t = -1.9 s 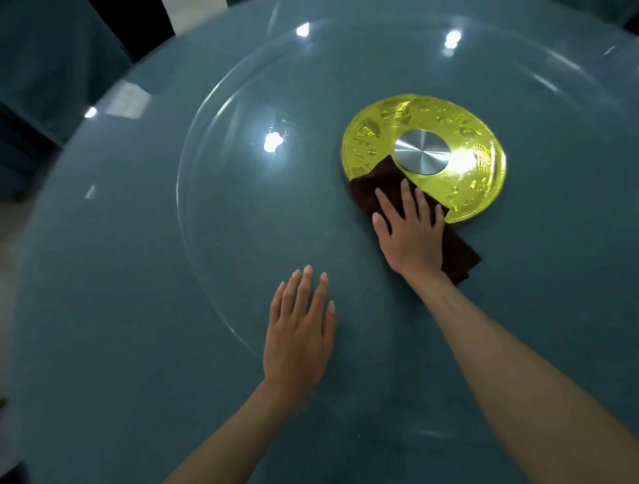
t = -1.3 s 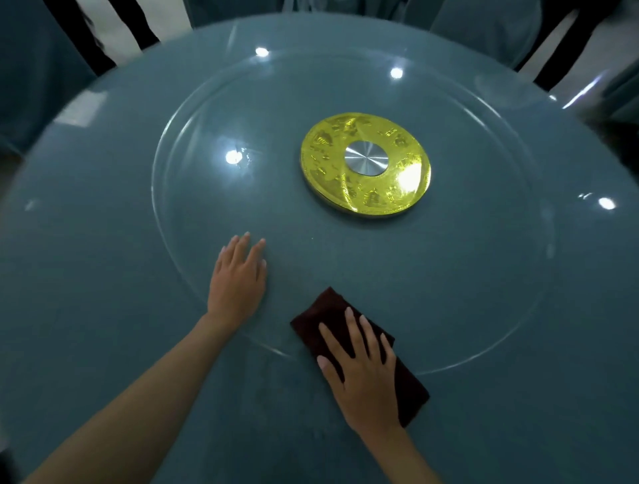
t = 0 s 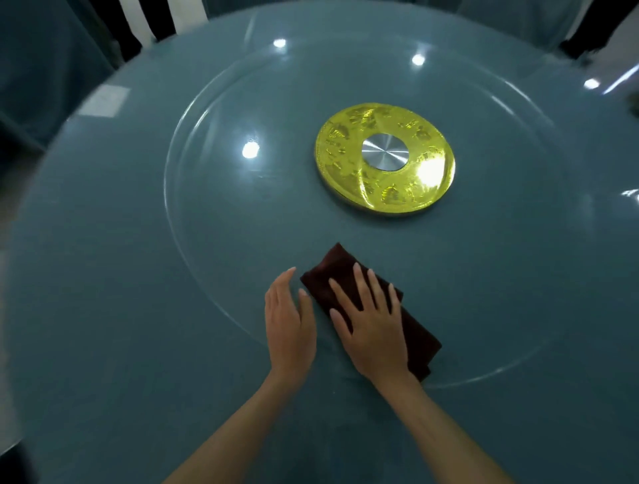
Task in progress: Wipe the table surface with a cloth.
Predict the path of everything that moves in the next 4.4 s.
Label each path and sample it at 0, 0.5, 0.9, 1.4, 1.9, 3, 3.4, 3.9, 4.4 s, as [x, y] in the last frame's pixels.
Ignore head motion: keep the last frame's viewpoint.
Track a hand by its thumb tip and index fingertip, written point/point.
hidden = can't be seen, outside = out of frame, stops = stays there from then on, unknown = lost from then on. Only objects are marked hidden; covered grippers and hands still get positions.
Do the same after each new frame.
dark red cloth: [371, 311] [385, 317] [391, 200] [393, 226] [386, 360] [373, 217] [366, 337] [389, 287] [391, 187]
left hand: [301, 291]/[294, 269] [268, 257]/[268, 237] [285, 268]/[281, 246] [313, 286]/[304, 268] [269, 261]/[271, 256] [279, 269]/[264, 251] [288, 283]/[288, 278] [276, 259]/[273, 239] [302, 282]/[296, 260]
right hand: [338, 309]/[341, 278] [350, 314]/[355, 281] [361, 196]/[367, 177] [361, 223]/[366, 200] [348, 361]/[353, 325] [344, 214]/[347, 194] [328, 337]/[330, 304] [356, 281]/[359, 256] [362, 181]/[366, 164]

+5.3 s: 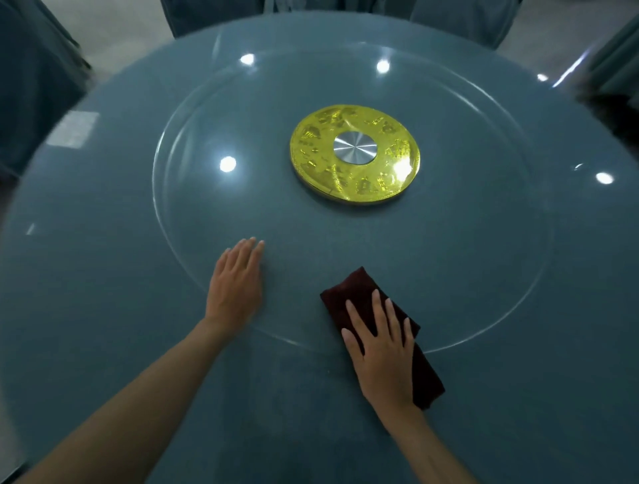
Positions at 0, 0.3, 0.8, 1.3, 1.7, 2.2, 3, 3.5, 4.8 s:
dark red cloth: [382, 336] [380, 293] [372, 187] [350, 260] [365, 308] [405, 271] [363, 132] [368, 171] [343, 296]
left hand: [251, 267]/[253, 245] [256, 263]/[255, 245] [271, 277]/[269, 256] [276, 282]/[271, 255] [289, 294]/[288, 272] [295, 226]/[292, 221] [301, 195]/[294, 188] [289, 188]/[287, 179] [205, 261]/[210, 237]
right hand: [349, 332]/[356, 303] [347, 288]/[352, 262] [344, 181]/[352, 163] [319, 256]/[325, 231] [330, 306]/[339, 275] [374, 261]/[384, 237] [338, 123]/[339, 110] [348, 178]/[338, 161] [308, 303]/[308, 272]

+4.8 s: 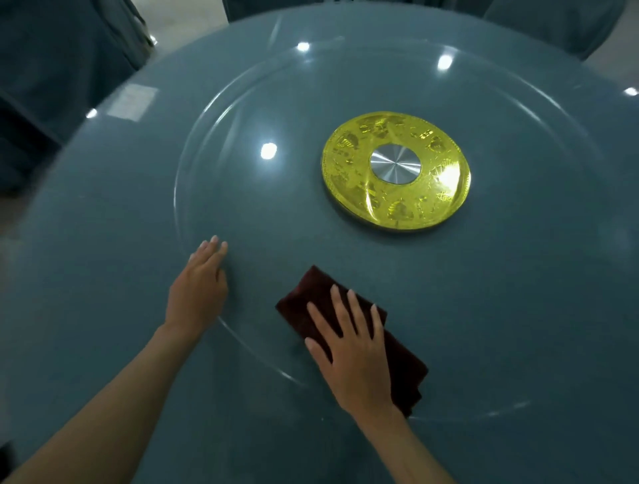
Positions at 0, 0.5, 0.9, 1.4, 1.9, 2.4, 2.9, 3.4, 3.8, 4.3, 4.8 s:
dark red cloth: [352, 337] [397, 323] [290, 270] [309, 369] outside outside outside outside outside outside outside
left hand: [212, 271]/[222, 246] [222, 286]/[232, 258] [208, 285]/[224, 257] [212, 326]/[230, 285] [190, 440]/[202, 411] [192, 466]/[202, 426] [184, 470]/[195, 429] [186, 479]/[194, 435] [181, 478]/[195, 432] outside/[180, 438] outside/[181, 443]
right hand: [312, 339]/[318, 303] [371, 305]/[369, 284] [265, 265]/[264, 253] [280, 371]/[273, 347] outside [438, 468]/[453, 426] outside/[229, 445] outside outside outside outside

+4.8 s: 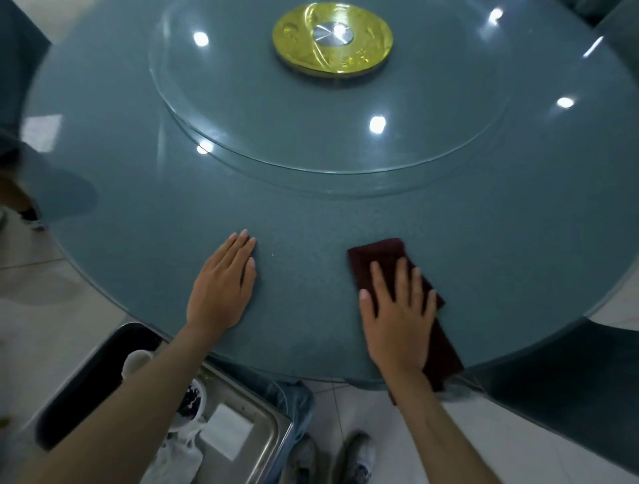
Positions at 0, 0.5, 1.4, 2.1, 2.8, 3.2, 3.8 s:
dark red cloth: [403, 312] [428, 260] [291, 274] [342, 359] [250, 331] [206, 336] [307, 264]
left hand: [251, 261]/[248, 240] [249, 260]/[245, 240] [226, 253]/[225, 240] [176, 255]/[171, 252] [166, 257]/[176, 252] [123, 229]/[133, 219] [129, 231]/[133, 206]
right hand: [370, 294]/[382, 267] [398, 242]/[409, 221] [251, 272]/[254, 245] [316, 335]/[326, 304] [217, 306]/[238, 278] [179, 316]/[204, 286] [282, 231]/[314, 218]

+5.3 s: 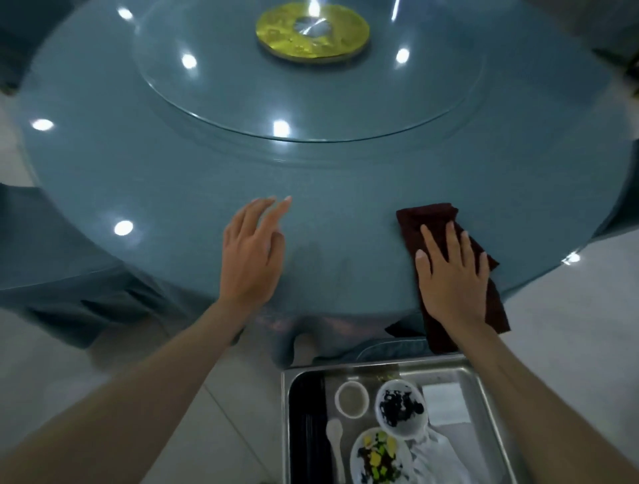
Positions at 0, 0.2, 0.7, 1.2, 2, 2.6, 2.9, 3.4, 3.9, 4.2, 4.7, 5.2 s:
dark red cloth: [451, 274] [384, 274] [244, 265] [418, 227] [240, 193] [398, 206] [327, 244] [131, 226] [283, 228] [245, 177] [160, 158] [180, 234]
left hand: [276, 232]/[282, 201] [184, 217]/[194, 192] [154, 207]/[168, 190] [155, 202]/[168, 181] [170, 205]/[176, 190] [172, 203]/[172, 191] [169, 204]/[174, 196] [69, 151]/[77, 137] [84, 142]/[91, 137] stops
right hand: [425, 251]/[432, 226] [355, 249]/[367, 222] [209, 253]/[216, 226] [390, 202]/[406, 183] [210, 180]/[219, 161] [374, 182]/[392, 168] [305, 215]/[330, 200] [103, 205]/[126, 183] [263, 202]/[292, 189] [224, 154]/[250, 143] [133, 139]/[151, 123] [172, 206]/[205, 195]

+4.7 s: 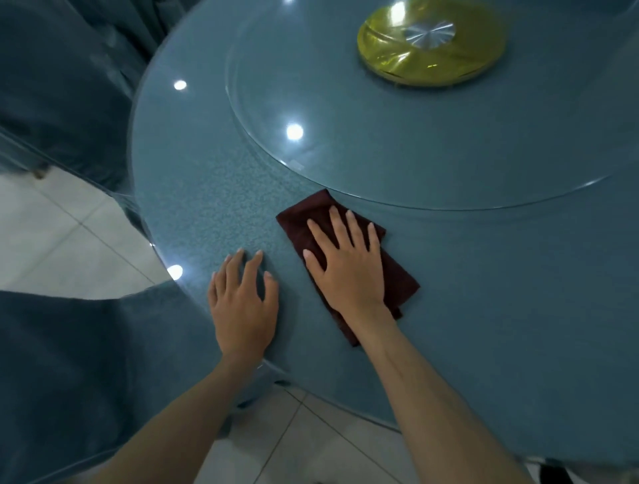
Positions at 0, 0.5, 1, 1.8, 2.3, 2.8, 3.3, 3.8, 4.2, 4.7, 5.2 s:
dark red cloth: [347, 263] [457, 379] [244, 293] [337, 258] [255, 223] [283, 327] [199, 262] [239, 276] [232, 268] [153, 163] [221, 240]
left hand: [264, 275]/[257, 256] [273, 278]/[257, 256] [201, 214]/[205, 202] [191, 204]/[197, 195] [193, 202]/[199, 194] [195, 206]/[197, 197] [154, 140]/[164, 137] [158, 140]/[168, 137] [162, 144]/[168, 137] [152, 95]/[164, 93] [161, 95]/[174, 95]
right hand: [313, 250]/[319, 221] [423, 339]/[453, 312] [221, 266]/[244, 242] [316, 226]/[345, 210] [229, 203]/[246, 184] [273, 291]/[308, 275] [190, 235]/[216, 218] [233, 247]/[262, 232] [230, 236]/[263, 226] [145, 143]/[166, 129] [226, 206]/[261, 213]

